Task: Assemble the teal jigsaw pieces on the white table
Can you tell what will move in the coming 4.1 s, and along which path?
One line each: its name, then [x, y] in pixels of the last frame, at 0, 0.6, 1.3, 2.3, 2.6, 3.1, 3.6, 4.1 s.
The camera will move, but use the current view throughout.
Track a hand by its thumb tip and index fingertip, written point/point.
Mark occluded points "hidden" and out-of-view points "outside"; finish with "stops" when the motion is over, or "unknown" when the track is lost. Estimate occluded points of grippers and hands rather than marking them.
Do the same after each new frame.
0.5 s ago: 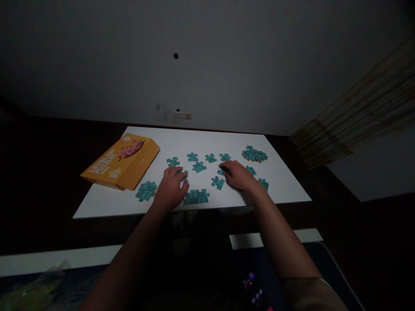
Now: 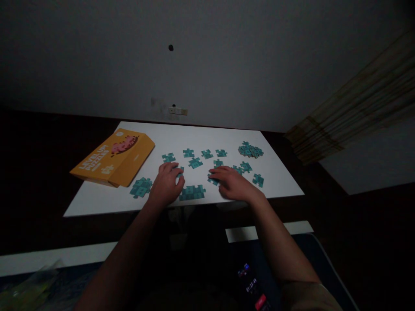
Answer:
teal jigsaw piece: hidden [233, 181] [228, 178] [224, 179] stops
right hand: [222, 185]/[208, 177] [231, 183]/[233, 177] [229, 183]/[232, 175] [239, 176]/[232, 165] [251, 168]/[243, 158] [243, 166]/[246, 164] [248, 169]/[246, 164] [263, 172]/[259, 167]

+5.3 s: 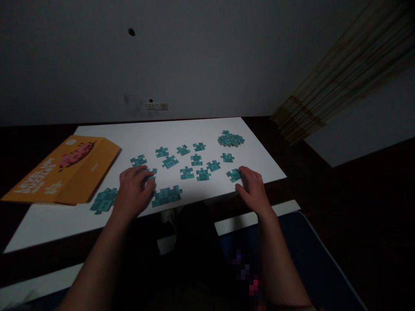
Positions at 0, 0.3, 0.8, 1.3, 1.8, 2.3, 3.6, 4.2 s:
right hand: [237, 183]/[235, 169] [234, 181]/[230, 172] [218, 183]/[213, 182] [221, 169]/[215, 162] [219, 171]/[216, 165] [220, 169]/[217, 165] [205, 182]/[203, 172] [207, 180]/[203, 174]

